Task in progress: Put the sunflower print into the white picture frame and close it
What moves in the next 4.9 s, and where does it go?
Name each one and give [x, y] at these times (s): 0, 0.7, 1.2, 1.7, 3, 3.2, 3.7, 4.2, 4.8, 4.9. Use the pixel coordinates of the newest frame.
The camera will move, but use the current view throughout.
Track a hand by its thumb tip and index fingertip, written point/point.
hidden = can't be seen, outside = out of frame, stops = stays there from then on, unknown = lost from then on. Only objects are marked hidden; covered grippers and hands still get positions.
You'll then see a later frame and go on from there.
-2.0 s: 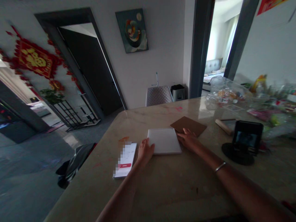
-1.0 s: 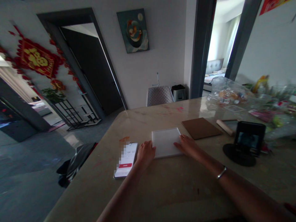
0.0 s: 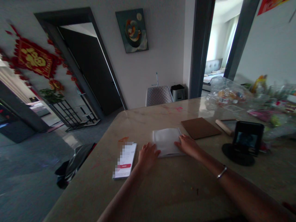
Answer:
left hand: [158, 151]/[156, 147] [162, 153]/[160, 147] [162, 153]/[160, 147] [162, 153]/[160, 146] [162, 153]/[160, 147] [161, 153]/[160, 147] [162, 153]/[160, 145] [161, 152]/[155, 141] [160, 152]/[156, 144] [160, 152]/[156, 144]
right hand: [175, 142]/[179, 139] [173, 143]/[178, 137] [172, 144]/[177, 136] [171, 149]/[178, 138] [170, 147]/[172, 138] [169, 147]/[171, 139] [171, 146]/[169, 140] [170, 145]/[169, 140] [178, 138]/[176, 130] [178, 135]/[176, 128]

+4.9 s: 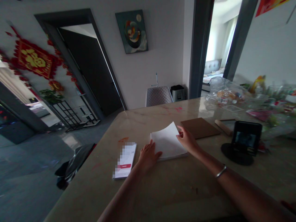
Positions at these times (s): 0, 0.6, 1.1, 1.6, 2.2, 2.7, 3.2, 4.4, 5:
sunflower print: [167, 142] [167, 128] [161, 135] [164, 138] [166, 142] stops
left hand: [160, 152]/[156, 144] [165, 145]/[166, 136] [158, 141]/[157, 136] unknown
right hand: [178, 135]/[176, 128] [172, 138]/[168, 131] [176, 133]/[173, 127] [179, 137]/[178, 136] [179, 142]/[179, 142] [180, 143]/[179, 142] [179, 144]/[175, 139] [182, 138]/[180, 137] [189, 134]/[194, 131]

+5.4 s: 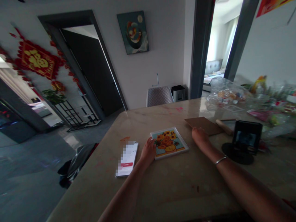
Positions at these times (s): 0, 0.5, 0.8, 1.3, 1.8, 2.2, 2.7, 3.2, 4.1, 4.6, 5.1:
brown backing board: [203, 126] [201, 126] [185, 130] [184, 131] [183, 115] [186, 114] [168, 138] [168, 138] [168, 140] [168, 139] [169, 138]
right hand: [195, 131]/[196, 132] [192, 129]/[191, 130] [180, 137]/[179, 138] [177, 141]/[177, 133] [190, 124]/[188, 119] [201, 120]/[199, 117] [183, 133]/[180, 129] [184, 135]/[180, 130] [182, 136]/[179, 135] stops

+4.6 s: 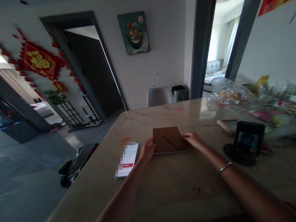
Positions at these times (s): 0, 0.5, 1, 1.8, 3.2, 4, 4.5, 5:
white picture frame: [169, 141] [170, 139] [168, 137] [179, 147] [169, 141] stops
brown backing board: [169, 139] [170, 138] [169, 137] [179, 147] [169, 140] stops
left hand: [156, 145]/[154, 137] [154, 144]/[153, 136] [157, 143]/[158, 140] [165, 148]/[165, 146] [159, 147]/[156, 137] unknown
right hand: [182, 137]/[179, 137] [182, 136]/[181, 136] [182, 135]/[180, 135] [185, 128]/[184, 130] [179, 138]/[179, 138] [179, 142]/[177, 139] [186, 130]/[185, 115] [188, 134]/[182, 121]

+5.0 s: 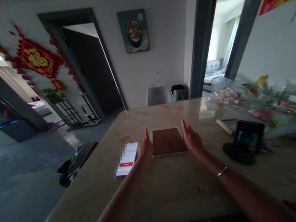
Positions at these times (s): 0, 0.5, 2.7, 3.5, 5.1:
left hand: [150, 143]/[144, 129] [156, 143]/[156, 140] [159, 142]/[160, 136] [158, 146]/[158, 139] [157, 137]/[156, 137]
right hand: [188, 133]/[182, 120] [178, 140]/[178, 131] [181, 138]/[179, 132] [183, 141]/[179, 132] [183, 129]/[184, 135]

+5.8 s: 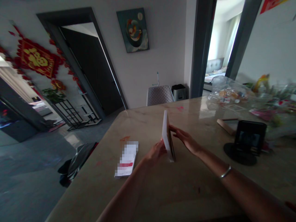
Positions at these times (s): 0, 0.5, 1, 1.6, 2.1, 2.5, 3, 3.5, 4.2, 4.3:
white picture frame: [167, 136] [157, 140] [168, 144] [169, 144] [171, 143] [171, 144] [170, 144] [168, 142] stops
brown backing board: [170, 138] [158, 140] [168, 143] [169, 143] [170, 142] [170, 133] [182, 123] [185, 124] [191, 126] [191, 126]
left hand: [163, 139]/[172, 141] [142, 134]/[141, 131] unknown
right hand: [176, 131]/[168, 127] [170, 140]/[166, 140] [172, 142]/[173, 134] [175, 146]/[173, 141] [177, 141]/[173, 142] [177, 137]/[172, 134] [183, 129]/[179, 126] unknown

